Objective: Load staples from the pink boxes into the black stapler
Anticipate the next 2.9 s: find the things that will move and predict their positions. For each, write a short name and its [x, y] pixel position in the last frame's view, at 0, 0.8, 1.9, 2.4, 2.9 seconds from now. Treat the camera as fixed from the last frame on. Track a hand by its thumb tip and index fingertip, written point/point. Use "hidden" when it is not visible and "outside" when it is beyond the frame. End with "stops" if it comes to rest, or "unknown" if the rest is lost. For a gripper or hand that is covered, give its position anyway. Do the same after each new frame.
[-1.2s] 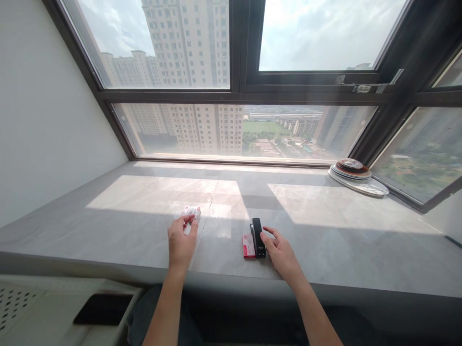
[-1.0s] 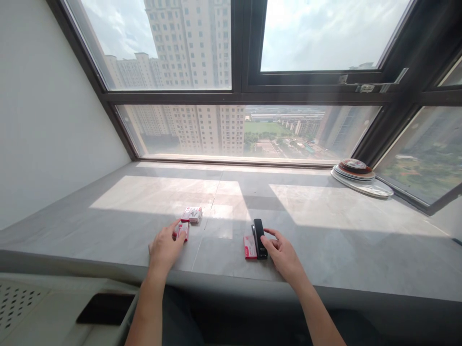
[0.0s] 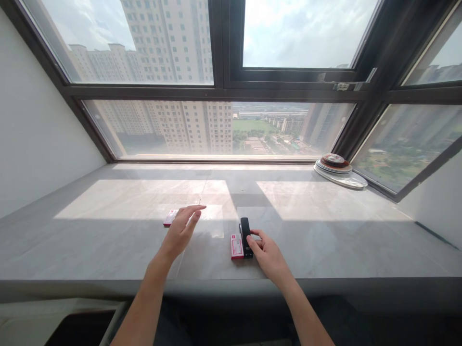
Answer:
black stapler: [246, 237] [246, 236] [246, 238] [257, 232] [322, 221]
pink staple box: [238, 256] [238, 256] [238, 255] [250, 250] [321, 236]
pink staple box: [237, 245] [237, 245] [237, 250] [249, 246] [319, 233]
pink staple box: [170, 218] [228, 239] [237, 242] [250, 239] [318, 226]
small white box: [178, 218] [178, 218] [226, 225] [243, 222] hidden
left hand: [199, 214]/[207, 207] [226, 254]/[227, 231] [224, 221]/[226, 220] [245, 223]/[246, 223] [313, 214]/[308, 212]
right hand: [251, 237]/[249, 235] [249, 237]/[249, 242] [240, 261]/[241, 241] [256, 255]/[252, 239] [322, 239]/[322, 228]

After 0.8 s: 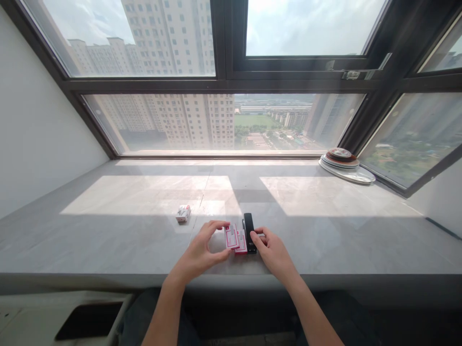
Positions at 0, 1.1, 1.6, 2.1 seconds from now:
black stapler: [250, 233] [251, 234] [262, 228] [329, 217]
pink staple box: [242, 252] [243, 252] [255, 247] [328, 233]
pink staple box: [242, 242] [241, 246] [254, 242] [325, 229]
pink staple box: [232, 235] [241, 239] [254, 235] [325, 223]
small white box: [183, 213] [229, 221] [247, 218] hidden
left hand: [230, 251]/[231, 227] [228, 217]/[229, 216] [249, 219]/[249, 219] [319, 210]/[314, 208]
right hand: [254, 233]/[254, 239] [245, 258]/[245, 237] [260, 252]/[256, 235] [329, 236]/[328, 224]

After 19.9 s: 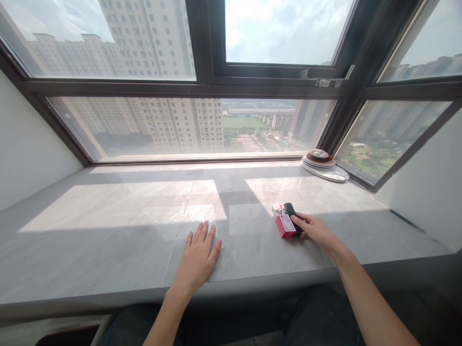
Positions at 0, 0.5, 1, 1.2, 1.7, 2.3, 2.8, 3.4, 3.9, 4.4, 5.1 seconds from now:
black stapler: [293, 218] [239, 223] [256, 228] [255, 226] [258, 231] [236, 230] stops
pink staple box: [286, 233] [216, 232] [214, 230] [214, 230] [216, 225] [230, 247] [228, 248] [220, 251] [219, 252] [230, 249] [232, 248]
pink staple box: [286, 229] [216, 228] [188, 223] stops
pink staple box: [286, 224] [217, 223] [185, 219] [173, 241] stops
small white box: [278, 210] [220, 212] stops
left hand: [219, 244]/[218, 228] [221, 229]/[214, 224] [189, 221]/[183, 219] [177, 242]/[169, 240] [220, 230]/[216, 222] [223, 258]/[223, 238] [221, 258]/[221, 247] [216, 259]/[218, 246] [215, 259]/[217, 247] [205, 251]/[203, 257] [227, 243]/[225, 240]
right hand: [293, 218]/[289, 217] [239, 219]/[239, 219] [255, 224]/[258, 218] [252, 225]/[257, 214] [260, 234]/[256, 222] [262, 212]/[255, 211] [235, 241]/[239, 250] [222, 231]/[224, 234] [212, 233]/[214, 235] [245, 237]/[249, 247] [250, 217]/[250, 214]

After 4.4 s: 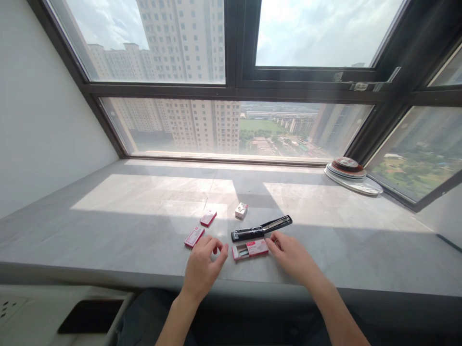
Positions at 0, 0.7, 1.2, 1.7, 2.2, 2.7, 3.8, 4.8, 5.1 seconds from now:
black stapler: [258, 231] [261, 230] [248, 229] [250, 229] [269, 231] [221, 235] [192, 224] stops
pink staple box: [251, 249] [253, 248] [253, 250] [207, 234] hidden hidden [179, 234] stops
pink staple box: [208, 218] [208, 218] [208, 218] [210, 218] hidden hidden [179, 216] stops
small white box: [241, 210] [241, 210] [241, 210] [241, 210] [243, 208] [215, 222] [186, 216] stops
left hand: [228, 246]/[226, 252] [249, 242]/[246, 240] [254, 255]/[252, 250] [213, 235]/[212, 225] [247, 220]/[247, 205] [214, 235]/[219, 222] [247, 240]/[247, 222] unknown
right hand: [268, 239]/[271, 249] [276, 219]/[274, 216] [242, 232]/[249, 228] [248, 230]/[252, 228] [264, 222]/[270, 234] [220, 229]/[218, 231] [267, 218]/[265, 210] [292, 232]/[285, 235] [261, 214]/[259, 220]

